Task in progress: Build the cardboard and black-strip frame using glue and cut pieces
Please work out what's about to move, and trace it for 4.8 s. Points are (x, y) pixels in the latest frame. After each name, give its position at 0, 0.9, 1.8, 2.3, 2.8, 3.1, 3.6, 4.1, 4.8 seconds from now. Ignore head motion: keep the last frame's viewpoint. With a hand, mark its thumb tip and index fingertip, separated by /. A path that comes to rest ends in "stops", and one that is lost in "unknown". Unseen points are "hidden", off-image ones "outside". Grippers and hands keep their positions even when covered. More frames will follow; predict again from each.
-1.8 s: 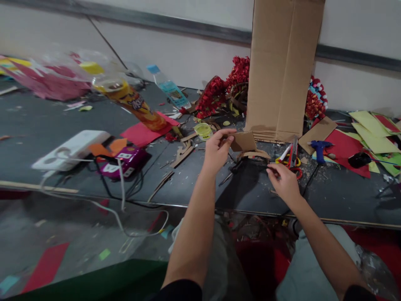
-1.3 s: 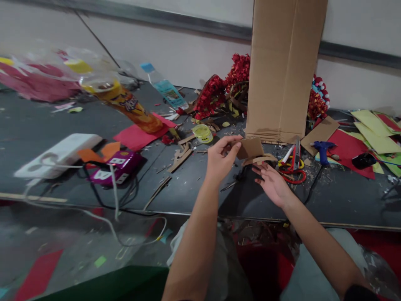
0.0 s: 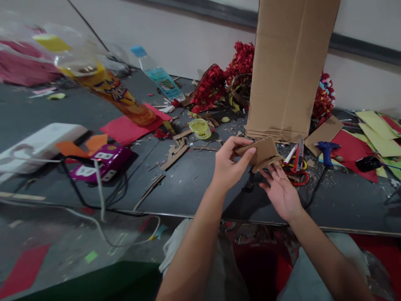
small cardboard rectangle: (260, 151) (251, 147) (249, 147) (253, 149) (260, 151) (262, 152) (264, 151) (255, 145) (278, 188)
curved cardboard and black-strip frame: (264, 166) (263, 164) (261, 164) (263, 166) (271, 166) stops
left hand: (255, 148)/(250, 145) (244, 141)/(238, 138) (242, 140)/(238, 138) (245, 144)/(244, 142) (251, 148)/(250, 144) (254, 148)/(252, 144) (260, 150)/(254, 144) (250, 142)/(241, 134) (277, 184)/(269, 175)
right hand: (274, 176)/(273, 162) (279, 176)/(270, 163) (265, 173)/(262, 165) (270, 174)/(266, 167) (279, 172)/(273, 168) (282, 174)/(275, 169) (284, 173)/(277, 167) (298, 171)/(300, 179) (307, 160)/(303, 153)

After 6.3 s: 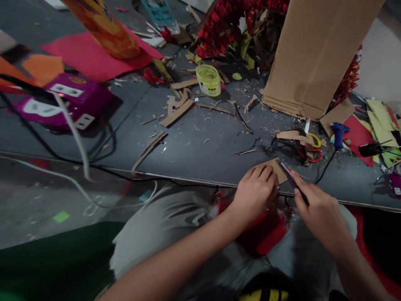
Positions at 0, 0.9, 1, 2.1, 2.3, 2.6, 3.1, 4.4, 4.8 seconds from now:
small cardboard rectangle: (275, 171) (275, 172) (276, 172) (276, 172) (276, 172) (276, 172) (277, 173) (289, 175) (320, 168)
red utility knife: (295, 183) (295, 183) (297, 184) (288, 174) (289, 174) (289, 176) (298, 191) (332, 165) (345, 169)
left hand: (276, 185)/(274, 178) (270, 180)/(269, 173) (275, 189)/(274, 179) (276, 188)/(273, 182) (275, 188)/(273, 182) (275, 188)/(272, 182) (276, 190)/(274, 182) (282, 188)/(286, 169) (316, 183)/(325, 167)
right hand: (299, 191)/(292, 172) (298, 191)/(291, 172) (300, 190)/(293, 171) (295, 192)/(287, 171) (295, 194)/(288, 173) (297, 197)/(289, 175) (304, 208)/(291, 185) (334, 172)/(333, 162) (334, 160)/(312, 165)

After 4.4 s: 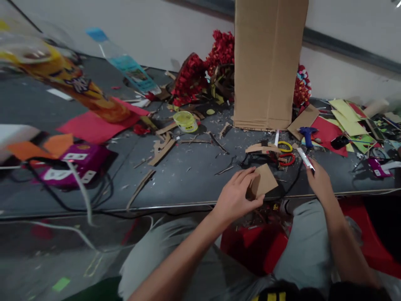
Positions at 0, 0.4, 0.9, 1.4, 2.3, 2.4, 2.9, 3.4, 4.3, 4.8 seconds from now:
small cardboard rectangle: (263, 180) (285, 167) (284, 174) (282, 170) (280, 165) (279, 165) (282, 167) (284, 173) (286, 171) (283, 182)
left hand: (260, 193)/(259, 175) (285, 181)/(287, 165) (291, 174)/(287, 170) (289, 175)/(283, 171) (284, 167)/(273, 166) (283, 167)/(270, 166) (281, 164)/(271, 163) (283, 171)/(276, 167) (282, 179)/(288, 180) (283, 172)/(283, 158)
right hand: (310, 167)/(309, 158) (294, 158)/(283, 167) (300, 159)/(277, 171) (295, 161)/(286, 172) (287, 174)/(286, 166) (288, 174)/(287, 166) (298, 172)/(290, 161) (298, 178)/(292, 171) (296, 174)/(295, 181) (293, 178)/(297, 189)

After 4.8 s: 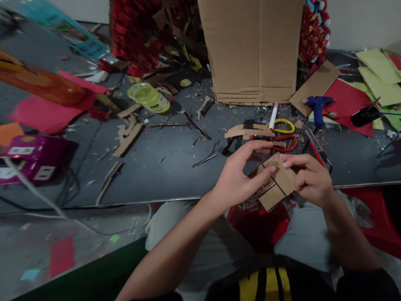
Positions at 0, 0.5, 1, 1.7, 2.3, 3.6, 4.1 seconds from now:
small cardboard rectangle: (274, 181) (272, 173) (271, 168) (262, 174) (263, 169) stops
red utility knife: (318, 150) (318, 150) (318, 150) (314, 159) (278, 174) (282, 173) (282, 174)
left hand: (274, 168)/(275, 148) (269, 158)/(261, 153) (265, 158)/(266, 155) (250, 161)/(255, 153) (270, 197)/(275, 179) stops

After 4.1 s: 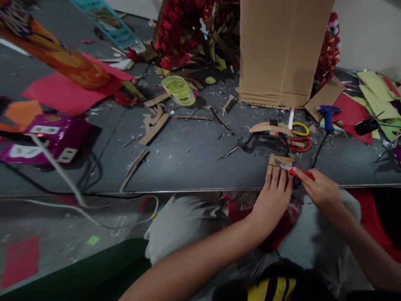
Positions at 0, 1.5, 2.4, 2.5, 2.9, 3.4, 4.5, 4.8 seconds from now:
red utility knife: (297, 171) (315, 181) (296, 172) (298, 173) (305, 175) (309, 179) stops
right hand: (302, 180)/(293, 170) (322, 191)/(313, 178) (300, 181)/(290, 169) (301, 181)/(292, 169) (309, 183)/(300, 171) (316, 187)/(306, 175) stops

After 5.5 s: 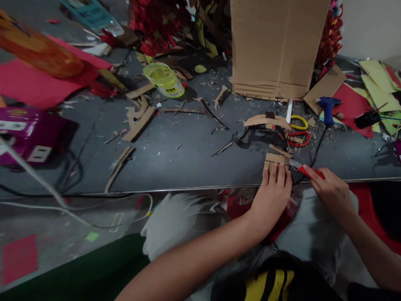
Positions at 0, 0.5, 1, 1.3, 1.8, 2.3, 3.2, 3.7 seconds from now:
small cardboard rectangle: (276, 163) (276, 163) (280, 163) (279, 160) (278, 161) (278, 161) (282, 171) (282, 171)
red utility knife: (308, 171) (308, 171) (336, 163) (325, 152) (336, 155) stops
thin cut cardboard strip: (280, 150) (280, 150) (280, 150) (280, 150) (280, 150) (279, 152) (288, 157) (289, 163)
left hand: (286, 187)/(288, 172) (285, 187)/(288, 172) (283, 170)/(282, 170) (285, 173)/(283, 168) (284, 172)/(283, 169) (284, 172)/(282, 170) (284, 165)/(282, 164) (281, 168)/(285, 165)
right hand: (315, 180)/(304, 167) (315, 178)/(305, 168) (334, 171)/(339, 158) (316, 150)/(315, 146) (290, 158)/(289, 159) (291, 159)/(288, 157) (293, 162)/(290, 160) (292, 168)/(288, 163)

